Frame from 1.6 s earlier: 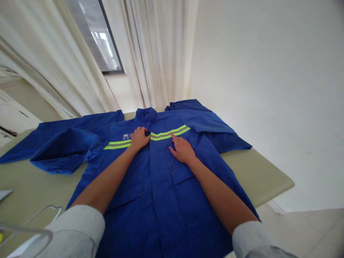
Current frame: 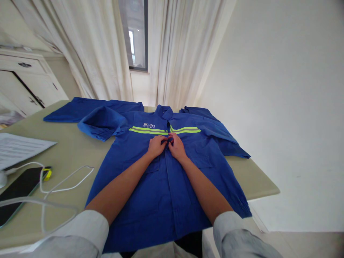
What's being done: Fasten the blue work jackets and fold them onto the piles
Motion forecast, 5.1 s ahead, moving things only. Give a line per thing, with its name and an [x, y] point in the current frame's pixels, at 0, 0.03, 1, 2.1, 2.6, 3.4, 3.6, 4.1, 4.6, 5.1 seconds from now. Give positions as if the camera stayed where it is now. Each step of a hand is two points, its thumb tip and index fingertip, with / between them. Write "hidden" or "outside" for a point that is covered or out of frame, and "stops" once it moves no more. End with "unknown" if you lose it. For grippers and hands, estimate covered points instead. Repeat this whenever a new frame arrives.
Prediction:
right hand: [170, 142]/[167, 133] [170, 143]/[167, 133] [169, 140]/[165, 134] [170, 140]/[169, 135] [169, 140]/[167, 135] [169, 140]/[166, 138] [169, 140]/[167, 139] [170, 139]/[169, 135] [171, 140]/[170, 135] [177, 138]/[175, 131]

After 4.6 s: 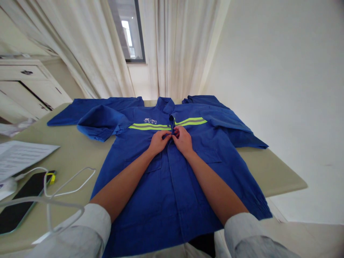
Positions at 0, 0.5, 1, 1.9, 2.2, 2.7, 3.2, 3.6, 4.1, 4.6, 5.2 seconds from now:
left hand: [170, 136]/[172, 134] [171, 139]/[172, 134] [168, 131]/[170, 127] [167, 151]/[173, 142] [166, 150]/[169, 144] [167, 151]/[170, 149] stops
right hand: [174, 135]/[173, 129] [180, 133]/[177, 125] [168, 148]/[167, 138] [173, 150]/[169, 139] [174, 149]/[169, 140] [173, 149]/[171, 142] [174, 150]/[172, 142] [174, 150]/[171, 143] [174, 149]/[173, 148] [174, 149]/[173, 150] [170, 152]/[172, 154]

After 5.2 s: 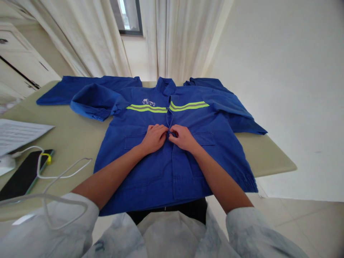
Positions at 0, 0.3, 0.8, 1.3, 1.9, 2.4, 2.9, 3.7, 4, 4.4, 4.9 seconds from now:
left hand: [165, 134]/[169, 134] [170, 137]/[169, 133] [169, 137]/[169, 135] [168, 136]/[168, 135] [167, 135]/[168, 135] [168, 133]/[168, 136] [167, 132]/[168, 134] [164, 131]/[169, 128] [172, 149]/[175, 149] [176, 154]/[181, 153] [176, 155]/[175, 155]
right hand: [170, 135]/[172, 136] [172, 134]/[172, 135] [170, 134]/[171, 136] [171, 134]/[172, 135] [171, 133]/[170, 131] [172, 132]/[169, 131] [171, 132]/[170, 130] [179, 128]/[177, 124] [174, 159]/[173, 155] [181, 158]/[181, 158] [182, 156]/[180, 155]

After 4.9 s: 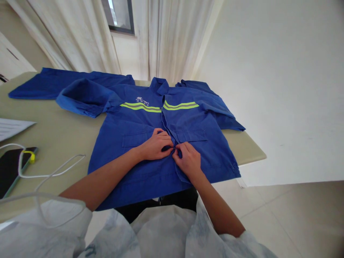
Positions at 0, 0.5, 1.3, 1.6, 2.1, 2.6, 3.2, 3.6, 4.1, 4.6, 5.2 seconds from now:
blue work jacket with reflective stripes: [168, 133] [166, 133] [165, 133] [165, 133] [165, 134] [167, 133] [164, 123] [163, 129] [163, 137] [163, 134] [163, 132]
left hand: [172, 149]/[171, 150] [171, 144]/[169, 147] [167, 145]/[168, 147] [167, 145]/[168, 148] [167, 147]/[167, 150] [164, 130]/[166, 133] [156, 119]/[155, 112] [156, 133]/[159, 125] [153, 111]/[148, 103] [154, 108]/[149, 101] [154, 108]/[150, 101]
right hand: [177, 150]/[175, 150] [175, 145]/[174, 148] [173, 146]/[173, 147] [173, 146]/[173, 146] [174, 145]/[173, 146] [198, 143]/[196, 146] [171, 139]/[173, 126] [171, 151]/[173, 135] [163, 116]/[168, 106] [169, 88]/[172, 82] [165, 85]/[165, 83]

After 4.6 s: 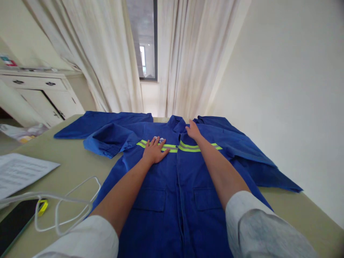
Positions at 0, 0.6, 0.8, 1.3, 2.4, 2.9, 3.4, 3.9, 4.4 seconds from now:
blue work jacket with reflective stripes: [178, 179] [178, 180] [177, 183] [177, 179] [177, 170] [175, 169] stops
left hand: [170, 149]/[165, 140] [170, 149]/[165, 140] [168, 148]/[164, 139] [165, 137]/[165, 136] [164, 186]/[172, 180] [172, 196]/[173, 193] [171, 194]/[170, 193] [173, 191]/[172, 190] [173, 192]/[173, 191]
right hand: [185, 126]/[189, 120] [182, 125]/[182, 123] [185, 141]/[186, 139] [190, 144]/[191, 134] [177, 198]/[183, 197] [183, 191]/[181, 186] [179, 200]/[181, 195] [177, 193]/[179, 193] [177, 191]/[177, 193]

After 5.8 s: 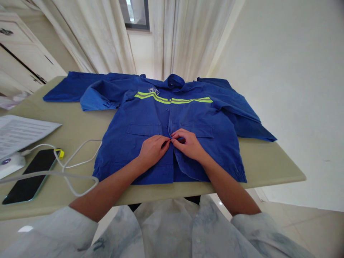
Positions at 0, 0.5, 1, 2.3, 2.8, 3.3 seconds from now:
left hand: [169, 142]/[170, 142] [168, 141]/[170, 141] [168, 141]/[171, 139] [169, 142]/[163, 135] stops
right hand: [172, 140]/[172, 142] [175, 140]/[172, 141] [173, 141]/[171, 141] [173, 143]/[169, 145] [170, 145]/[171, 141] [166, 134]/[170, 133]

